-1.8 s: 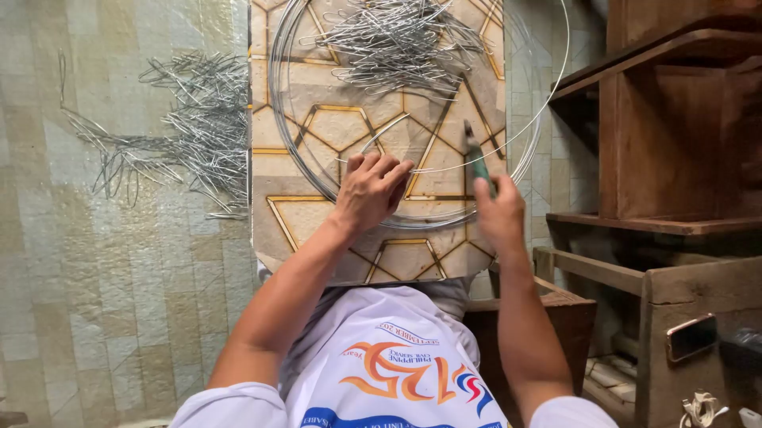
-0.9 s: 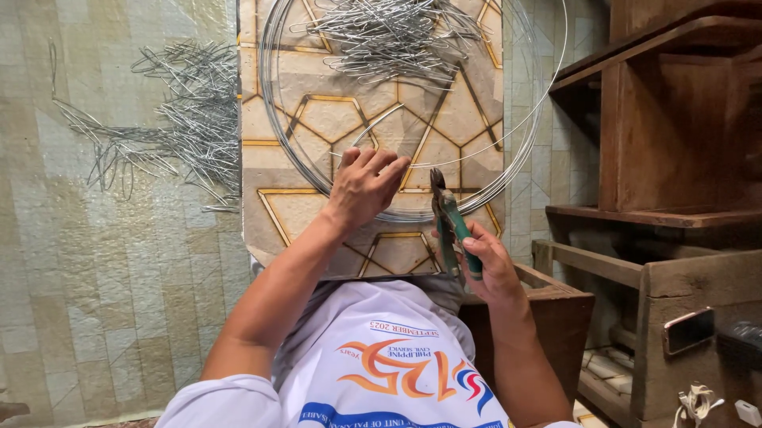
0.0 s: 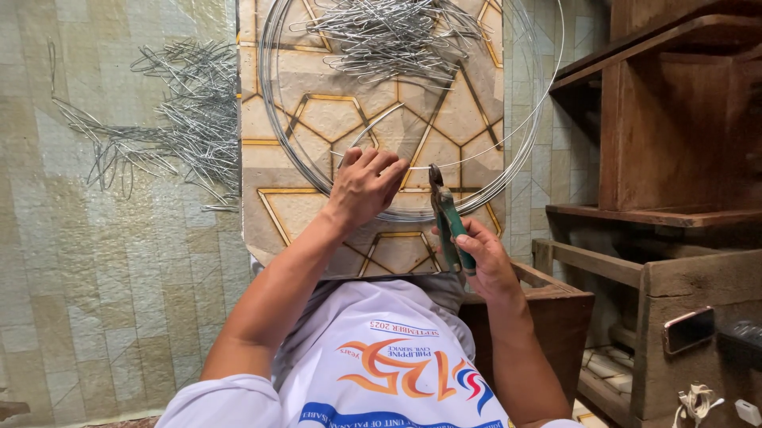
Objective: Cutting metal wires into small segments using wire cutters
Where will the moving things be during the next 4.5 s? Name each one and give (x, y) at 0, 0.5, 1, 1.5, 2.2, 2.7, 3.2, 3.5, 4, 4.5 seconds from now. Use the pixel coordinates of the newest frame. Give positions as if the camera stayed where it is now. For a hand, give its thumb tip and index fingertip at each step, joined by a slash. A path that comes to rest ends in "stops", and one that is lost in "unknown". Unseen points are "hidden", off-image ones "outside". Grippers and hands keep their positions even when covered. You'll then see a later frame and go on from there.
left hand: (401, 166)/(406, 165) (401, 166)/(404, 166) (401, 167)/(403, 168) (399, 169)/(405, 169) (401, 170)/(407, 168) (399, 171)/(405, 168) (402, 177)/(413, 164) (415, 183)/(434, 156) (450, 167)/(447, 162) (448, 172)/(438, 175)
right hand: (458, 236)/(453, 234) (459, 234)/(452, 233) (453, 233)/(446, 228) (451, 230)/(451, 210) (431, 217)/(440, 223) (419, 228)/(445, 230) (422, 216)/(441, 229) (420, 218)/(442, 234) (419, 222)/(439, 234) (441, 232)/(440, 228)

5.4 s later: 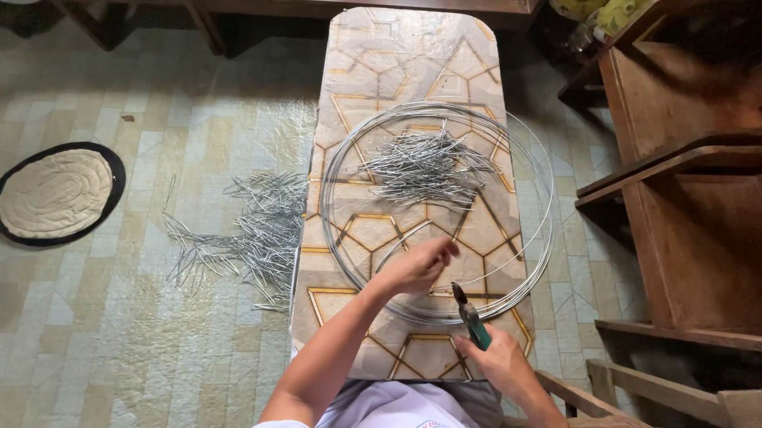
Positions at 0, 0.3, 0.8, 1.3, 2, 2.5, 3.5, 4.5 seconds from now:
left hand: (435, 260)/(456, 257) (465, 272)/(474, 269) (464, 278)/(468, 277) (437, 292)/(478, 290) (456, 282)/(476, 278) (441, 286)/(472, 280) (435, 283)/(464, 279) (434, 284)/(463, 265)
right hand: (456, 338)/(469, 344) (458, 334)/(469, 347) (460, 334)/(473, 350) (460, 336)/(472, 349) (467, 342)/(475, 347) (464, 339)/(475, 346) (463, 335)/(481, 340) (478, 277)/(476, 271)

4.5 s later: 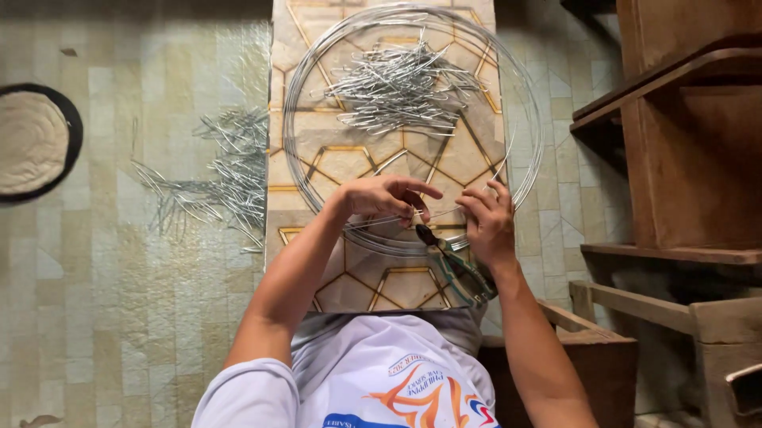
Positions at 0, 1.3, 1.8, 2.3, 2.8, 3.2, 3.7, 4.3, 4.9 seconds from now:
green-handled wire cutters: (452, 264) (452, 264) (452, 264) (452, 264) (439, 246) (406, 264) (391, 178) (411, 178) (411, 178)
large coil of silver wire: (412, 131) (407, 135) (409, 132) (417, 131) (436, 122) (430, 130) (375, 178) (376, 174) (385, 173)
short cut wire length: (383, 220) (372, 165) (364, 153) hidden hidden hidden hidden hidden (326, 205)
left hand: (411, 217)/(442, 196) (362, 144)/(367, 135) (357, 140)/(367, 128) (388, 223)/(388, 207) (436, 270)/(454, 238) (410, 291)/(424, 259) (400, 200)/(403, 179) (431, 155)/(426, 156) (318, 174)/(331, 182)
right hand: (459, 208)/(457, 202) (454, 208)/(456, 200) (495, 211)/(503, 206) (498, 209)/(505, 208) (500, 212)/(510, 211) (469, 234)/(477, 232) (350, 268)/(367, 267) (354, 259)/(365, 260) (416, 260)/(406, 250)

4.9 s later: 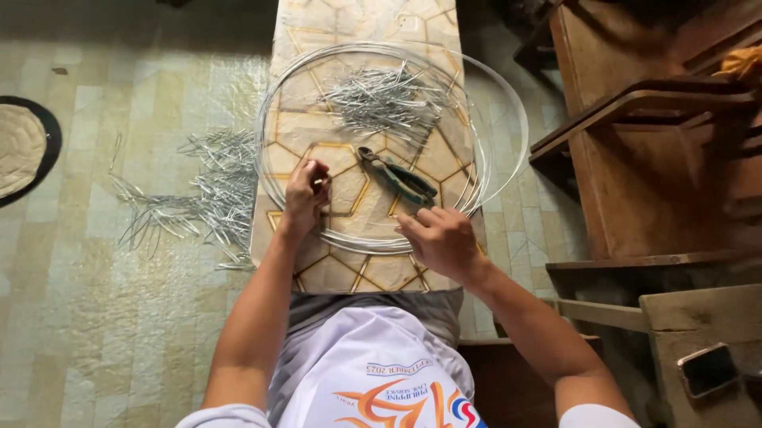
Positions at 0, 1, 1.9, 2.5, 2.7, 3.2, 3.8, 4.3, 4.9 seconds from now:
large coil of silver wire: (379, 147) (367, 140) (365, 128) stops
short cut wire length: (319, 190) (326, 207) (342, 176) (348, 178) (351, 178) (352, 181) (351, 181) (348, 181) (342, 176)
left hand: (314, 161)/(325, 169) (325, 158)/(340, 158) (343, 177)/(346, 164) (350, 179)/(352, 167) (350, 179)/(353, 168) (349, 180)/(351, 169) (347, 178)/(350, 169) (342, 176)/(347, 170) (334, 171)/(339, 165)
right hand: (405, 228)/(396, 219) (385, 200)/(387, 199) (388, 184)/(390, 183) (375, 188)/(378, 187) (374, 188)/(377, 187) (370, 190)/(372, 187) (370, 192)/(370, 187) (366, 193)/(368, 185) (380, 199)/(376, 190)

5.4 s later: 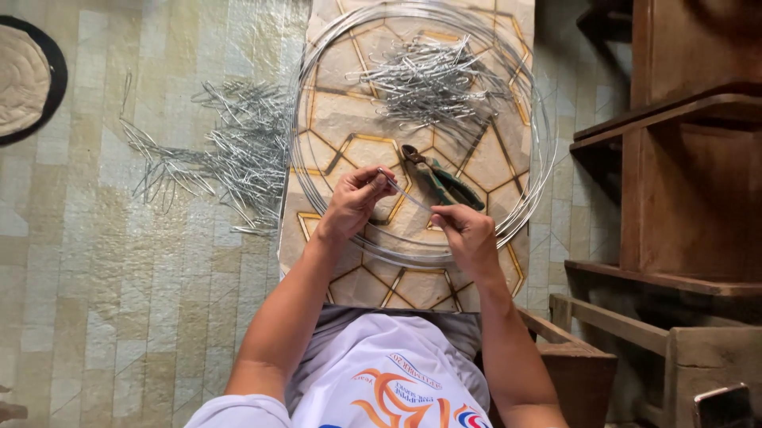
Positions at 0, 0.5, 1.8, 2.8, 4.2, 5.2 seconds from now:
left hand: (383, 176)/(389, 171) (386, 180)/(397, 169) (420, 227)/(421, 220) (425, 219)/(428, 214) (420, 221)/(417, 216) (431, 230)/(428, 230)
right hand: (432, 217)/(429, 211) (442, 214)/(438, 212) (433, 216)/(431, 220) (438, 219)/(434, 218) (448, 223)/(454, 207) (439, 225)/(442, 227)

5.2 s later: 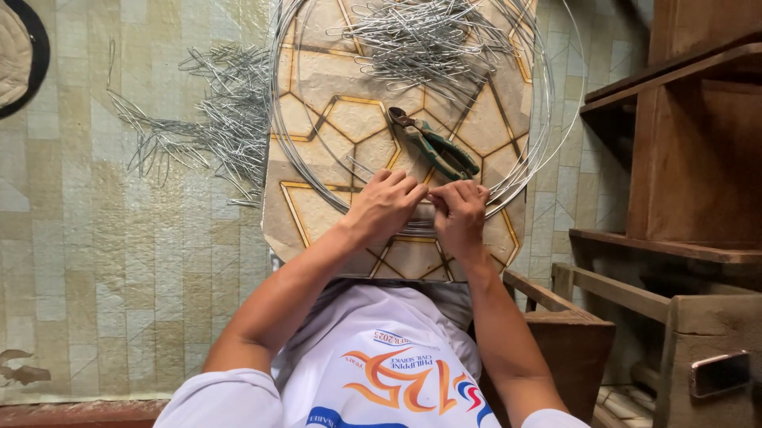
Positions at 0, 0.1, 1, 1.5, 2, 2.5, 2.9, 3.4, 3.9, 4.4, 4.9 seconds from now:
short cut wire length: hidden hidden (377, 168) (374, 182) (366, 182) (365, 184) (367, 185) (372, 193) (348, 148) (322, 103) (357, 121)
left hand: (419, 198)/(416, 198) (418, 197)/(415, 198) (361, 154)/(378, 149) (339, 151)/(363, 178) (329, 152)/(352, 179) (340, 156)/(359, 185) (350, 158)/(364, 187) (362, 179)/(379, 204) (422, 178)/(436, 191) (342, 94)/(343, 88) (373, 170)/(394, 139)
right hand: (428, 194)/(432, 195) (428, 194)/(430, 196) (432, 193)/(435, 194) (419, 198)/(424, 197) (422, 200)/(416, 197) (420, 200)/(414, 198) (420, 202)/(415, 200) (418, 196)/(412, 197) (424, 205)/(432, 211) (412, 204)/(408, 204) (411, 203)/(408, 202)

